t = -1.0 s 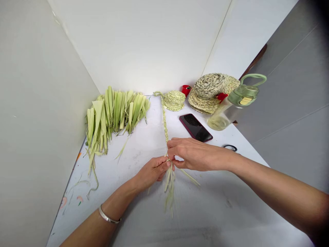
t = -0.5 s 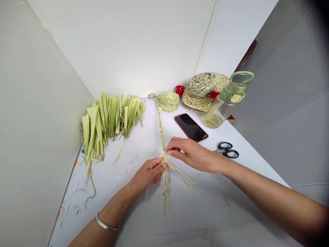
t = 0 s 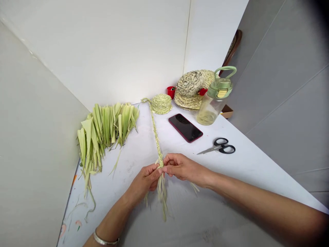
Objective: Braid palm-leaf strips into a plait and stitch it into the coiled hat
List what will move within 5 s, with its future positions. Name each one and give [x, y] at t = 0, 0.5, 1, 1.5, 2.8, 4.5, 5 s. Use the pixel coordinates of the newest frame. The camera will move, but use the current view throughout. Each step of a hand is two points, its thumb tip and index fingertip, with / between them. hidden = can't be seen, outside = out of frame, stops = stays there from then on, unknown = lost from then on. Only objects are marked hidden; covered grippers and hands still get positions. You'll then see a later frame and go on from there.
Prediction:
braided palm-leaf plait: [156, 136] [156, 136] [155, 134] [156, 134] [158, 137] [147, 127] [156, 138]
long narrow palm-leaf strip: [93, 198] [93, 198] [93, 198] [93, 198] [93, 198] [110, 180] [200, 207]
left hand: [164, 167]/[162, 178] [160, 173]/[156, 186] [168, 180]/[168, 189] [164, 165]/[167, 169] [167, 169]/[165, 184] [156, 164]/[165, 176] [170, 170]/[172, 181]
right hand: [159, 170]/[164, 170] [164, 170]/[165, 171] [162, 169]/[166, 170] [162, 167]/[167, 165] [171, 175]/[175, 184] [89, 198]/[92, 201] [169, 174]/[172, 178]

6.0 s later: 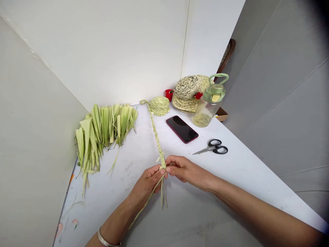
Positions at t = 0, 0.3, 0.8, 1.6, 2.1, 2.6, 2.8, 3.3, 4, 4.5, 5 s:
long narrow palm-leaf strip: [145, 203] [137, 217] [139, 198] [141, 176] hidden hidden hidden hidden hidden hidden hidden
left hand: [166, 168]/[165, 178] [164, 169]/[164, 181] [162, 173]/[161, 186] [166, 185]/[168, 185] [161, 165]/[163, 173] [168, 169]/[162, 181] [168, 171]/[162, 183] [170, 170]/[164, 185] [170, 173]/[170, 183] [157, 175]/[157, 185] [168, 187]/[168, 190]
right hand: [166, 169]/[167, 172] [165, 171]/[167, 173] [164, 172]/[164, 175] [163, 171]/[164, 173] [163, 170]/[165, 169] [170, 171]/[170, 180] [173, 170]/[178, 178] [184, 187]/[175, 187] [168, 168]/[169, 176] [167, 175]/[166, 179] [162, 175]/[165, 179]

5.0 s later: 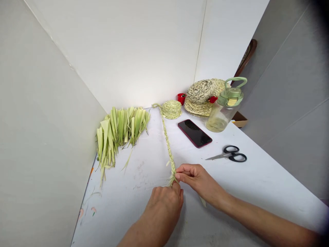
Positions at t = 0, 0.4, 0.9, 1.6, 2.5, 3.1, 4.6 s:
short thin palm-leaf strip: [127, 161] [127, 161] [127, 175] [189, 181] hidden hidden hidden
left hand: [178, 189]/[178, 193] [132, 171]/[133, 169] [122, 174]/[123, 178] [179, 176]/[176, 175] [179, 177]/[175, 189] [181, 176]/[178, 191] [175, 190]/[178, 204]
right hand: [173, 176]/[176, 181] [178, 178]/[179, 179] [178, 178]/[180, 178] [180, 179]/[179, 179] [181, 176]/[179, 185] [191, 192]/[185, 196] [178, 181]/[179, 187]

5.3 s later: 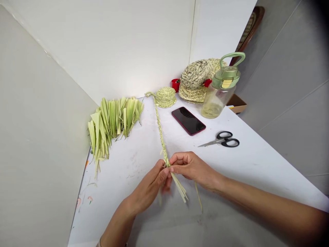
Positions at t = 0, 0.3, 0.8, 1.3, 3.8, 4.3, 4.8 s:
left hand: [166, 165]/[167, 175] [169, 167]/[165, 179] [169, 170]/[166, 183] [169, 166]/[163, 178] unknown
right hand: [167, 170]/[170, 169] [169, 169]/[168, 173] [177, 178]/[174, 185] [167, 187]/[166, 186] unknown

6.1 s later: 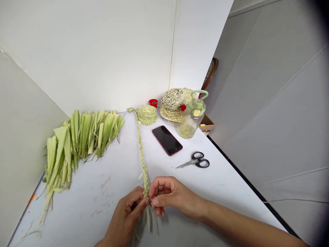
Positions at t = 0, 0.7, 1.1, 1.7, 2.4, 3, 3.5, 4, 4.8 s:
thin black elastic band: [151, 203] [150, 199] [151, 196] [150, 198] [151, 193] [151, 196] [149, 198] [150, 199] [149, 203]
left hand: [152, 195]/[150, 212] [149, 195]/[152, 209] [149, 196]/[150, 209] [148, 195]/[147, 210] [149, 195]/[156, 201] [150, 194]/[151, 208] [150, 195]/[151, 208] [149, 194]/[151, 207] [142, 194]/[144, 208]
right hand: [151, 205]/[152, 198] [150, 196]/[153, 196] [150, 195]/[154, 190] [151, 196]/[153, 194] [150, 195]/[155, 194] [152, 194]/[149, 198] [153, 198]/[147, 205] [151, 199]/[156, 206] [152, 197]/[155, 201]

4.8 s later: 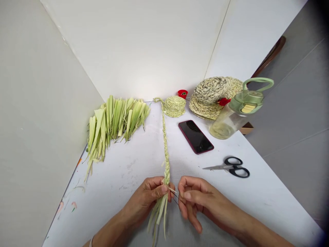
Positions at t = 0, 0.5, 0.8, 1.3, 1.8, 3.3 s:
braided palm-leaf plait: [166, 145] [167, 145] [168, 145] [170, 146] [171, 146] [178, 144]
thin black elastic band: [176, 197] [186, 186] [180, 188] [179, 187] [178, 185] [179, 175]
left hand: [170, 187]/[169, 200] [177, 186]/[180, 200] [179, 191]/[175, 203] [168, 195]/[175, 209] [179, 197]/[175, 193] [174, 177]/[163, 186]
right hand: [180, 193]/[182, 198] [183, 188]/[173, 189] [180, 193]/[174, 195] [179, 192]/[174, 193] [182, 186]/[180, 194] [194, 183]/[188, 186]

